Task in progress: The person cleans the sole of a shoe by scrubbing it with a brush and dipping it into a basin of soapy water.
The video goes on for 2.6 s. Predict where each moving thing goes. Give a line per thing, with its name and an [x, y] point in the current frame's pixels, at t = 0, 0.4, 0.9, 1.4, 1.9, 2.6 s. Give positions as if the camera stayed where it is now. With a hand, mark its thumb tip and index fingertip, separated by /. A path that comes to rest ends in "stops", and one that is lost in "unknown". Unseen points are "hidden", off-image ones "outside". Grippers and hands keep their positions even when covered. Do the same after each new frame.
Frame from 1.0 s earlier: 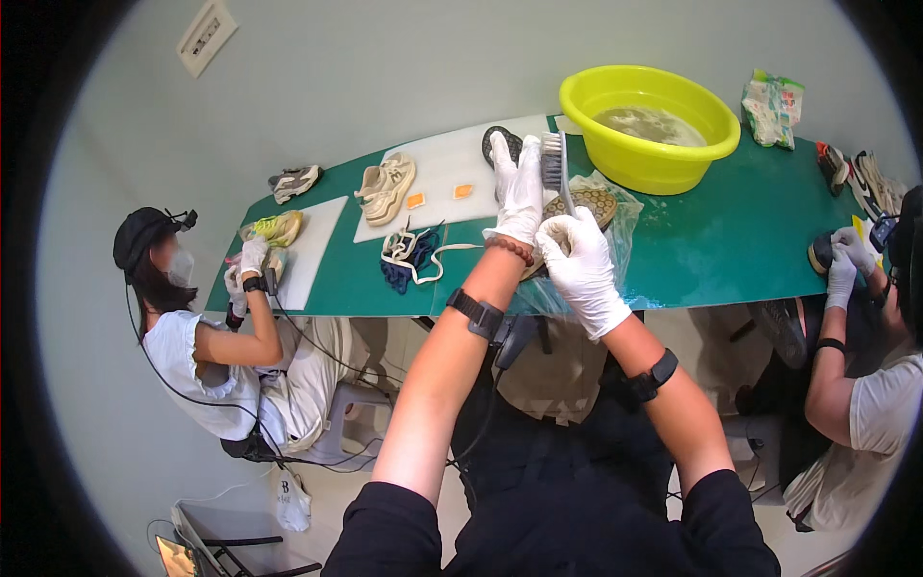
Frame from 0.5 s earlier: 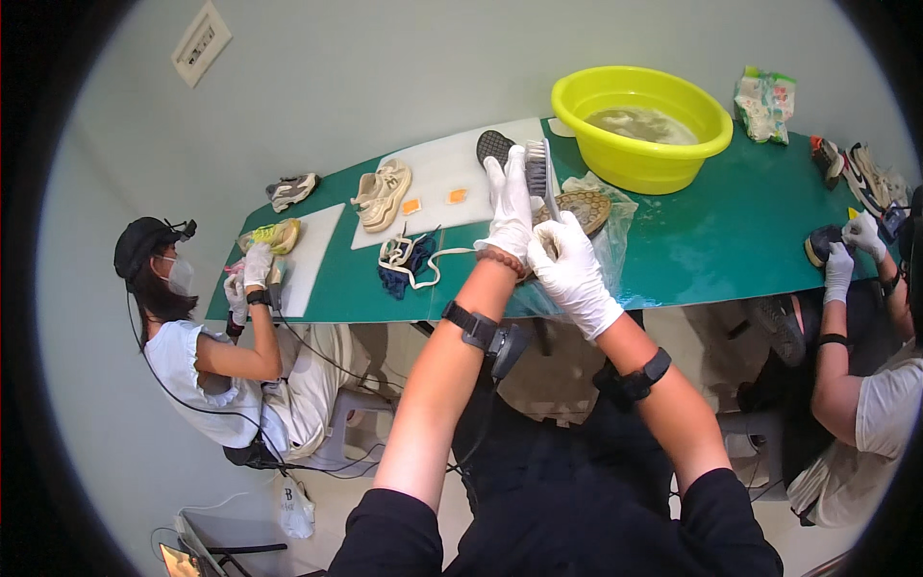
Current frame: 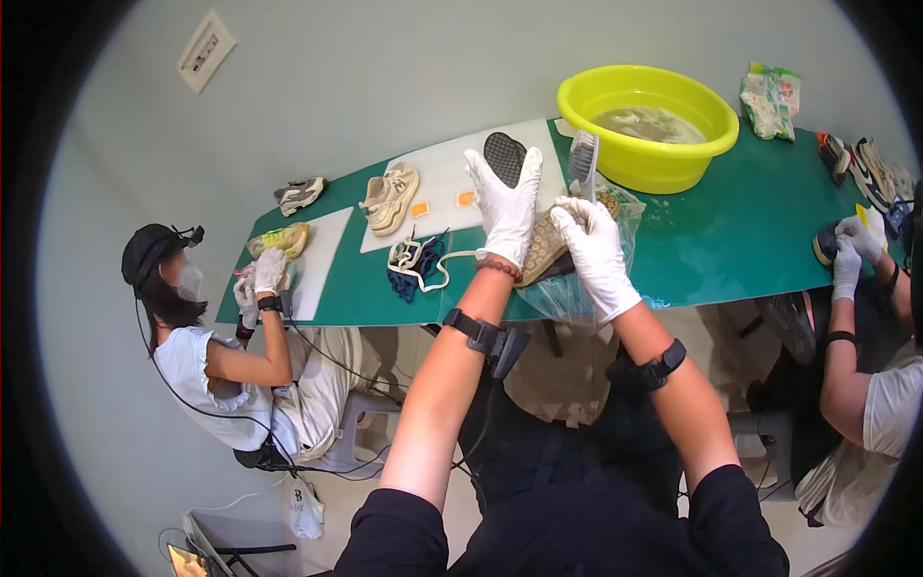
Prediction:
gray scrubbing brush: [584, 172] [579, 169] [566, 188] [572, 180] [557, 191] [546, 196]
left hand: [536, 154]/[467, 155] [561, 163]/[509, 166] [552, 179]/[495, 176] [550, 192]/[474, 168] [547, 192]/[474, 166] [536, 207]/[479, 172]
right hand: [552, 215]/[555, 212] [553, 216]/[554, 214] [547, 237]/[550, 234] [541, 244]/[547, 232] [544, 258]/[548, 250] [537, 263]/[542, 250]

